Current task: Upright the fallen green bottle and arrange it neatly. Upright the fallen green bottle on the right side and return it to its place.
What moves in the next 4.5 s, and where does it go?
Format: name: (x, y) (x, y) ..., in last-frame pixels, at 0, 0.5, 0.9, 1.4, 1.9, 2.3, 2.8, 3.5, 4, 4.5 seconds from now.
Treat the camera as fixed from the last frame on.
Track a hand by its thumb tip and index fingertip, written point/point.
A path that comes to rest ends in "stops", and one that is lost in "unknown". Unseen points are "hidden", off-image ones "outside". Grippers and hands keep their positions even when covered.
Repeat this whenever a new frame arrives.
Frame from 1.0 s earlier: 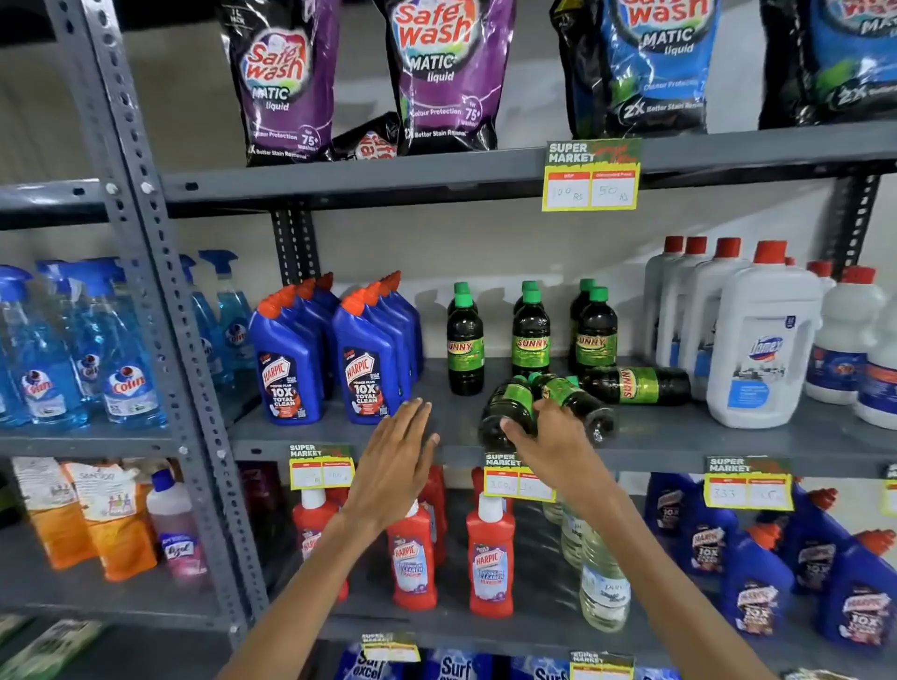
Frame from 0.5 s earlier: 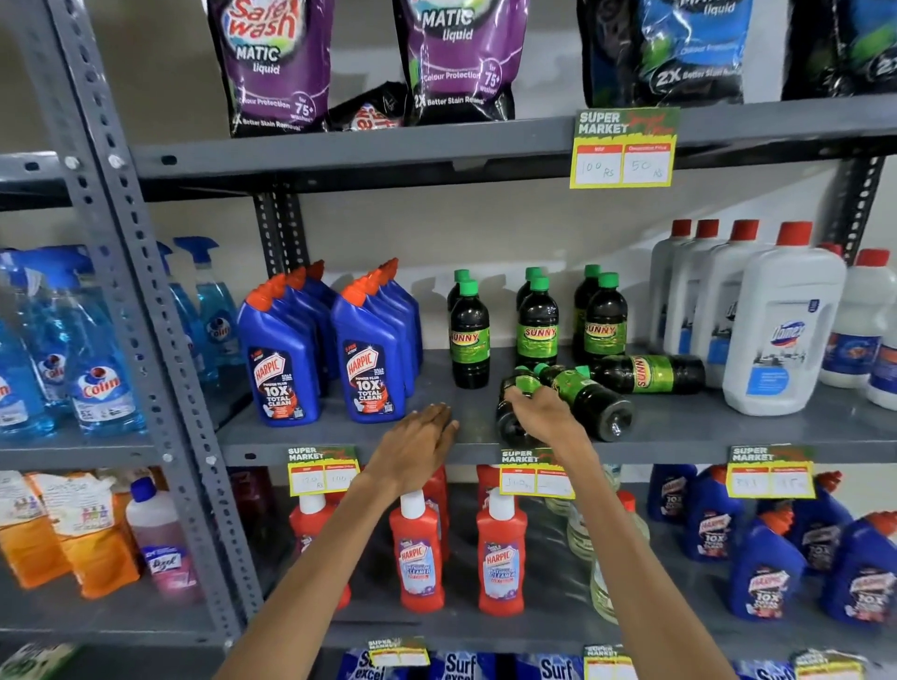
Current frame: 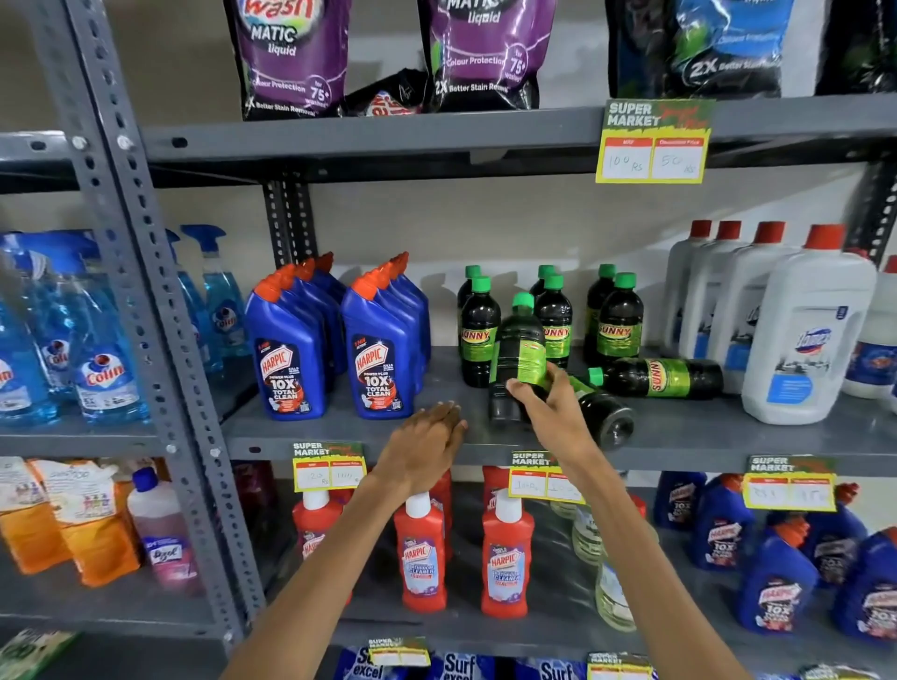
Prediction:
dark bottle with green cap and label: (519, 360) (486, 354) stops
dark bottle with green cap and label: (596, 409) (596, 409) (596, 409) (596, 409) (596, 409) (596, 409) (582, 403) (567, 340) (562, 353) (562, 354)
right hand: (510, 384)/(520, 368) (465, 392)/(505, 357) (465, 397)/(501, 370) (467, 399)/(501, 364) (466, 397)/(503, 369) (498, 397)/(522, 359) (560, 416)/(593, 403) (565, 376)/(566, 347) (549, 391)/(576, 357) (561, 406)/(571, 372)

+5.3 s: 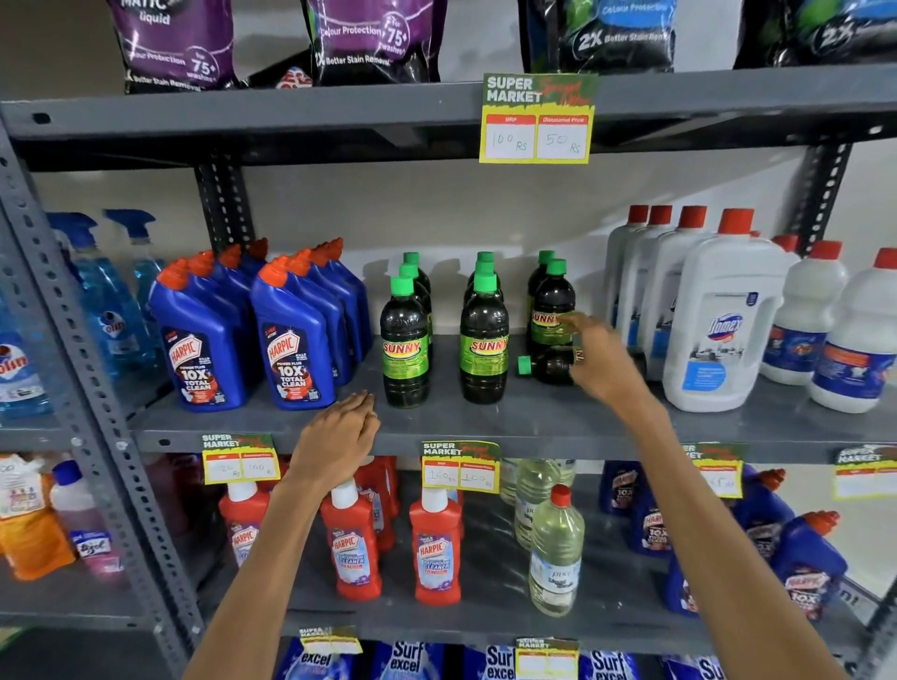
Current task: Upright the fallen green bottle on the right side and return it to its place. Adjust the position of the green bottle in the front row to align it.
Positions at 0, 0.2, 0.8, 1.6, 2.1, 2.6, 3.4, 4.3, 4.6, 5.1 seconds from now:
dark bottle with green cap and label: (563, 367) (578, 367) (584, 378) (568, 339) stops
left hand: (372, 414)/(371, 392) (372, 413)/(372, 391) (371, 414)/(370, 393) (372, 412)/(373, 391) (415, 419)/(395, 381) (516, 386)/(482, 374) (525, 385)/(493, 368) (522, 388)/(485, 369) (479, 406)/(440, 375) (426, 397)/(397, 378)
right hand: (582, 368)/(563, 319) (592, 377)/(583, 353) (583, 408)/(601, 367) (536, 368)/(587, 340) (540, 384)/(601, 351) (539, 382)/(573, 363) (544, 385)/(580, 362) (541, 387)/(589, 361) (548, 404)/(569, 375) (465, 396)/(513, 372)

